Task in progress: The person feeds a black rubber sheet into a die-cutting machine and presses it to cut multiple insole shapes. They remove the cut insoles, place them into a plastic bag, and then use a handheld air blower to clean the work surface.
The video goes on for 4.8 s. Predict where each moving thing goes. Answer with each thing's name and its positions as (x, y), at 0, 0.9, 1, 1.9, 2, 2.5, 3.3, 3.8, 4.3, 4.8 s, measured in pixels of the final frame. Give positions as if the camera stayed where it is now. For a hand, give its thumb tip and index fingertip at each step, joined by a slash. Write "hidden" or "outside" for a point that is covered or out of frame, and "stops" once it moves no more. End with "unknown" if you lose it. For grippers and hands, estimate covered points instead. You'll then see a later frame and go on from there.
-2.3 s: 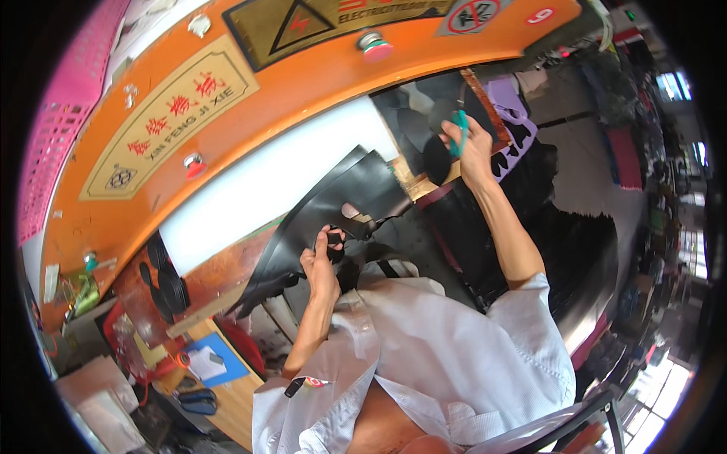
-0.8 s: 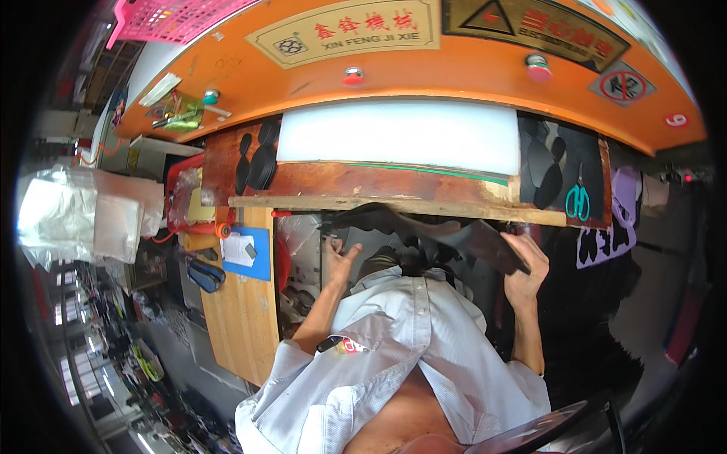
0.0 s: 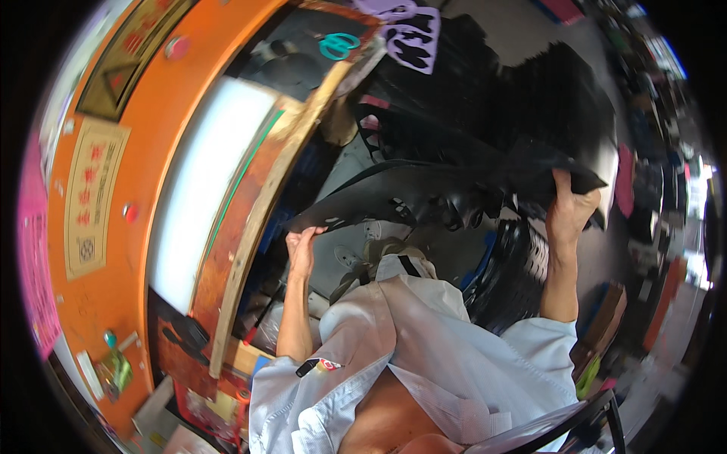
perforated black rubber scrap sheet: (437, 191) (530, 362) (532, 376) (587, 253) stops
uncut black rubber sheet: hidden (572, 143) (572, 143) (572, 143) (572, 143) (572, 143) (587, 128) (582, 125) (550, 129) (552, 131)
left hand: (313, 228)/(315, 228) (482, 334)/(483, 330) (494, 349)/(495, 349) (495, 249)/(492, 245) (477, 240)/(473, 238) (500, 211)/(497, 210) (569, 174)/(573, 198) (592, 154)/(590, 151) (558, 177)/(555, 181) (558, 176)/(553, 180)
right hand: (555, 159)/(555, 152) (560, 399)/(554, 397) (559, 419)/(555, 417) (563, 272)/(562, 275) (570, 259)/(568, 262) (592, 214)/(592, 223) (642, 171)/(636, 180) (654, 197)/(648, 206) (591, 211)/(591, 216) (590, 208)/(591, 215)

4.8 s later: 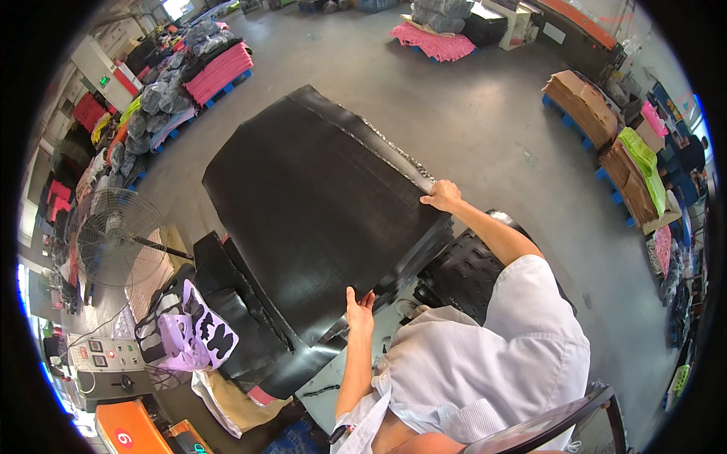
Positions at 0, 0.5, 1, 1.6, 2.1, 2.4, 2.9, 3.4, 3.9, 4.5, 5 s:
uncut black rubber sheet: (318, 210) (318, 213) (278, 219) (307, 243) (291, 401) outside outside outside outside outside outside
left hand: (347, 287)/(355, 285) (346, 293)/(355, 293) (341, 295)/(351, 282) (313, 353)/(311, 347) outside outside outside outside outside outside outside
right hand: (421, 203)/(434, 199) (421, 200)/(433, 188) (316, 208)/(331, 215) (345, 410)/(343, 403) outside outside (324, 453)/(316, 443) outside outside outside outside

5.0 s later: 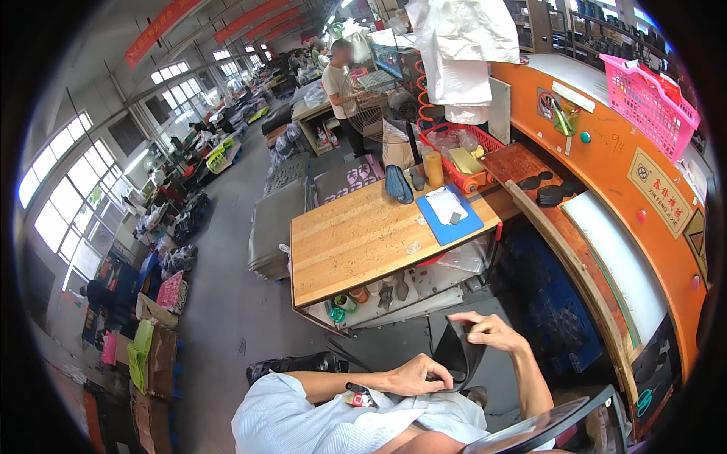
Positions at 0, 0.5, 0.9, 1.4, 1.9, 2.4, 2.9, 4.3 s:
uncut black rubber sheet: (457, 358) (454, 358) (432, 359) (424, 364) (405, 367) (426, 344) (493, 324) (599, 316)
left hand: (443, 387)/(449, 388) (415, 365)/(421, 365) (399, 371)/(406, 356) (398, 374)/(402, 369) (377, 374)/(378, 369) (388, 345)/(381, 343) (442, 323)/(448, 318) (526, 242)/(528, 252)
right hand: (470, 342)/(469, 346) (478, 348)/(480, 332) (462, 353)/(468, 350) (445, 368)/(453, 361) (430, 359)/(440, 366) (456, 341)/(466, 348) (528, 332)/(534, 343) (589, 407)/(586, 408)

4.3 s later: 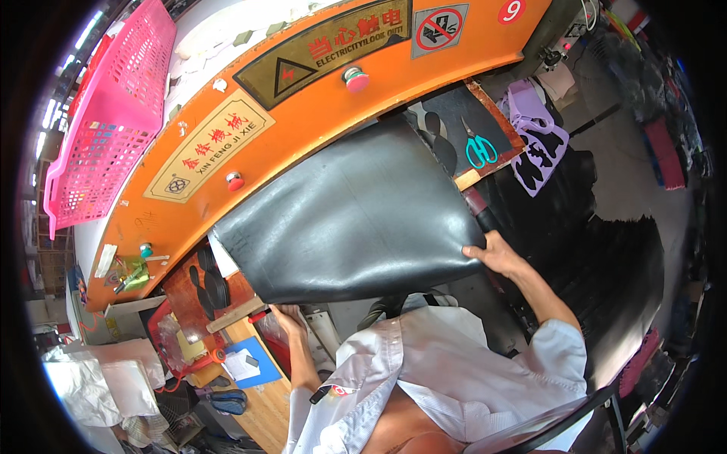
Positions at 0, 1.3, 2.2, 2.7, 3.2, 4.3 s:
uncut black rubber sheet: (352, 221) (325, 226) (323, 257) (307, 217) stops
left hand: (267, 305)/(276, 293) (260, 292)/(268, 301) (245, 298)/(249, 307) (234, 273)/(241, 278) (234, 273)/(230, 266) (240, 287)/(246, 288)
right hand: (464, 253)/(463, 249) (434, 195)/(435, 198) (429, 217)/(439, 221) (410, 164)/(419, 154) (415, 166)/(428, 177) (417, 181)/(430, 175)

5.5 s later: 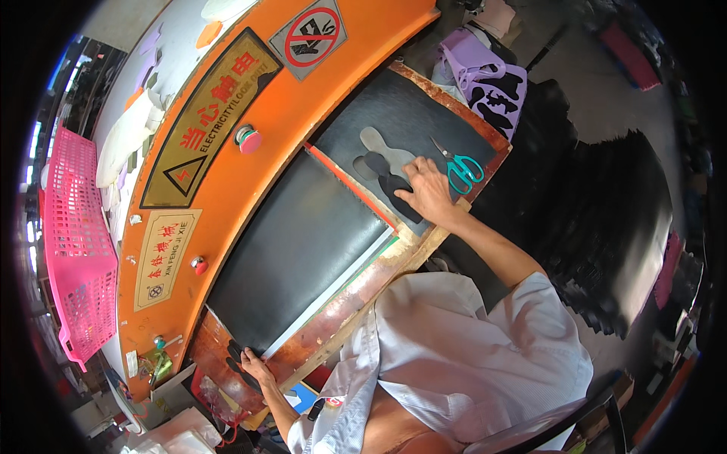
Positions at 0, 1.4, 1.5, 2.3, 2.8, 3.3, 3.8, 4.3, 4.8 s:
teal-handled scissors: (461, 170) (461, 170) (461, 170) (461, 170) (461, 170) (461, 170) (449, 167) (346, 33) (181, 49)
black rubber insole piece: (407, 200) (480, 294) (495, 310) hidden hidden hidden hidden hidden hidden
right hand: (400, 190)/(406, 172) (489, 283)/(485, 285) (505, 303)/(499, 306) (473, 212)/(475, 206) (471, 99)/(470, 100) (449, 152)/(452, 137) (446, 165)/(452, 154) outside/(349, 4) outside

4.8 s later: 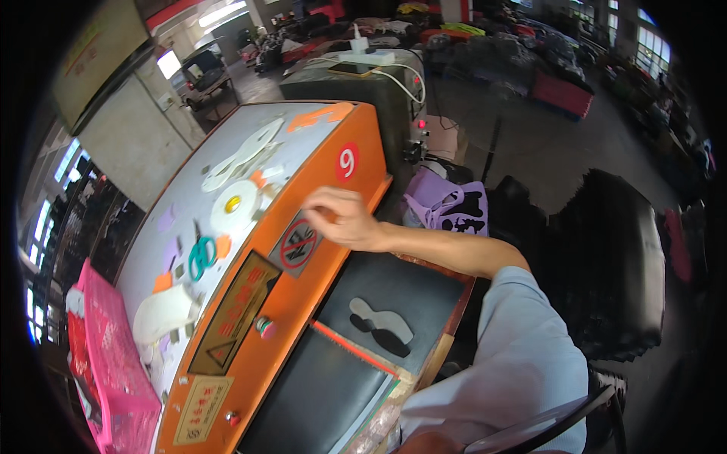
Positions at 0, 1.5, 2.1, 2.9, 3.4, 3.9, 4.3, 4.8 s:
grey insole-shaped cutting die: (382, 319) (382, 319) (382, 319) (382, 319) (382, 319) (382, 319) (387, 301) outside
left hand: outside (269, 453)/outside outside outside stops
right hand: (310, 210)/(310, 207) (417, 106)/(420, 113) (397, 208)/(397, 206) (371, 351)/(372, 333) (380, 341)/(379, 322) (415, 314)/(402, 297) (407, 299)/(408, 278) outside/(297, 444)

